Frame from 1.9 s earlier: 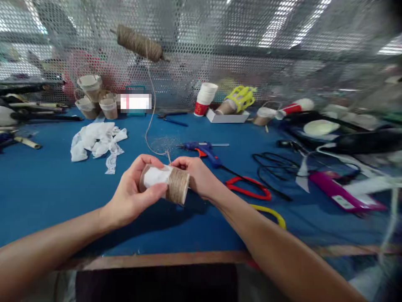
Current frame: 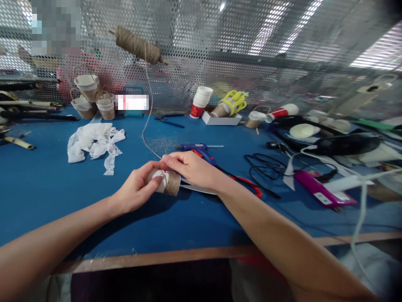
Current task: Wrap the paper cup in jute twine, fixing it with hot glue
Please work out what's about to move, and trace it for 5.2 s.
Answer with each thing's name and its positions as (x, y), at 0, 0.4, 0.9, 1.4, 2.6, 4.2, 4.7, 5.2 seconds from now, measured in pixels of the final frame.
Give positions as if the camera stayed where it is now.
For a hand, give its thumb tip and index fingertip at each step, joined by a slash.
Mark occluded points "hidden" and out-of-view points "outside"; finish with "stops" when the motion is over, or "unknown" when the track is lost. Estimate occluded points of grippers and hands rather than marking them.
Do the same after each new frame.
blue hot glue gun: (199, 148) (199, 149) (208, 136) (212, 169) (209, 176) hidden (214, 176) (215, 173)
left hand: (160, 177)/(167, 170) (160, 174)/(166, 172) (159, 170)/(163, 168) (157, 169)/(161, 166) (160, 170)/(163, 165) (160, 175)/(163, 168) stops
right hand: (162, 157)/(161, 170) (201, 153)/(206, 158) (203, 150)/(206, 149) (201, 182)/(215, 191) (216, 182)/(201, 185) unknown

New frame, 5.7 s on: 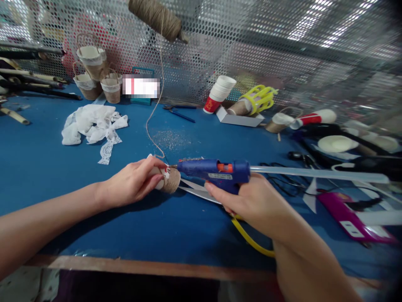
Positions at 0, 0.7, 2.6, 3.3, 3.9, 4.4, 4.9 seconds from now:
blue hot glue gun: (220, 172) (224, 180) (223, 180) (217, 170) (224, 174) (223, 183) (238, 166)
right hand: (207, 183)/(229, 206) (210, 189)/(208, 194) (217, 191)/(208, 189) (203, 182)/(228, 203) (207, 188)/(231, 204) (215, 192)/(208, 195) (214, 180)/(221, 190)

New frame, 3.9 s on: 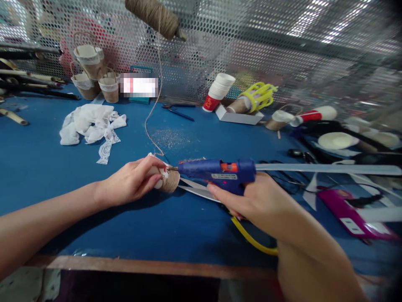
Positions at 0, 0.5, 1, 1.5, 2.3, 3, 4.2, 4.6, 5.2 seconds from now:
paper cup partly wrapped in twine: (163, 177) (163, 178) (164, 175) (162, 174) (163, 178) (164, 185) (165, 192) (155, 169) (154, 163)
blue hot glue gun: (223, 173) (223, 182) (238, 164) (217, 136) (202, 144) stops
jute twine strand: (146, 124) (146, 124) (146, 124) (146, 124) (144, 121) (161, 127) (151, 125) (149, 123) (145, 118)
left hand: (156, 175)/(163, 170) (157, 173)/(162, 167) (157, 172)/(162, 164) (158, 172)/(163, 160) (160, 185)/(172, 156) (162, 177)/(166, 151) (159, 192)/(171, 163) (154, 158)/(155, 142) (153, 152)/(158, 140)
right hand: (207, 187)/(230, 203) (215, 191)/(208, 194) (214, 179)/(220, 189) (210, 140)/(210, 149) (158, 152)/(158, 170) (179, 150)/(178, 150) (169, 164)/(169, 170) (176, 153)/(169, 156) (164, 180)/(166, 156)

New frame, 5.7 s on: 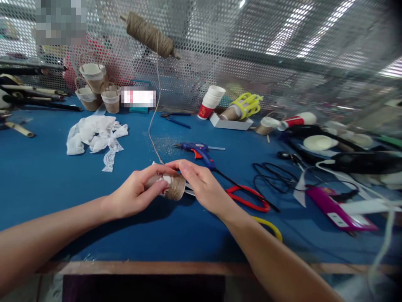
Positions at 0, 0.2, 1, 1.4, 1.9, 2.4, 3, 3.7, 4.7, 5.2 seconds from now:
paper cup partly wrapped in twine: (167, 184) (167, 185) (163, 182) (163, 183) (164, 184) (162, 184) (163, 185) (162, 182) (163, 177) (163, 174)
blue hot glue gun: (199, 151) (199, 151) (199, 151) (199, 151) (199, 151) (199, 151) (199, 151) (201, 150) (215, 159) (209, 169)
left hand: (165, 182)/(174, 173) (164, 179)/(169, 174) (162, 170)/(163, 172) (163, 172)/(164, 174) (163, 174)/(164, 177) (163, 174)/(164, 177) (163, 174)/(164, 177) (161, 173)/(162, 175) (158, 166)/(160, 169) (157, 167)/(159, 167)
right hand: (178, 162)/(164, 167) (176, 164)/(161, 167) (169, 170)/(163, 168) (198, 144)/(192, 148) (200, 142)/(193, 146) (201, 142)/(194, 146) (200, 146)/(195, 148) (205, 154)/(204, 154) (204, 173)/(206, 183) (197, 182)/(208, 195)

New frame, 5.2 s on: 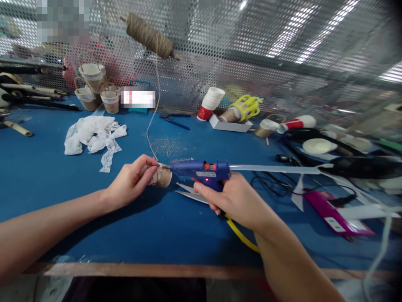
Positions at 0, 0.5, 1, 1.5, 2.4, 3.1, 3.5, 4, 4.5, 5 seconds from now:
blue hot glue gun: (205, 172) (201, 176) (200, 181) (199, 183) (197, 184) (197, 184) (196, 185) (195, 187) stops
right hand: (193, 184)/(204, 198) (192, 186)/(209, 203) (193, 188)/(205, 204) (194, 191)/(202, 203) (193, 191)/(198, 201) (195, 188)/(196, 196) (194, 189)/(197, 198) (194, 192)/(198, 202) (195, 195)/(198, 203) (196, 195)/(194, 201)

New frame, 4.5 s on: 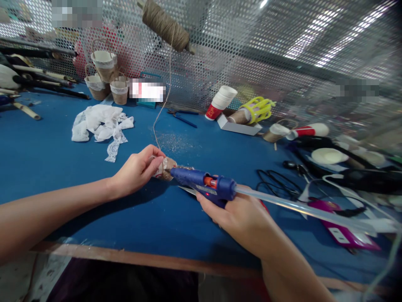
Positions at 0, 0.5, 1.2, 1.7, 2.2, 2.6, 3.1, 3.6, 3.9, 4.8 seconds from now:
blue hot glue gun: (207, 184) (205, 184) (211, 181) (212, 176) (212, 174) (211, 174) (212, 174) (213, 176) (213, 177) (212, 180)
left hand: (161, 159)/(162, 160) (161, 158)/(161, 159) (162, 162)/(163, 162) (161, 165)/(163, 163) (161, 168)/(165, 166) (162, 169)/(166, 168) (161, 168)/(165, 167) (162, 168)/(164, 165) (161, 166)/(163, 164) (161, 163)/(162, 163)
right hand: (201, 191)/(203, 199) (201, 192)/(199, 197) (202, 187)/(203, 195) (201, 183)/(207, 197) (200, 184)/(213, 203) (199, 182)/(206, 195) (200, 184)/(215, 205) (201, 185)/(209, 199) (201, 185)/(204, 195) (201, 188)/(206, 200)

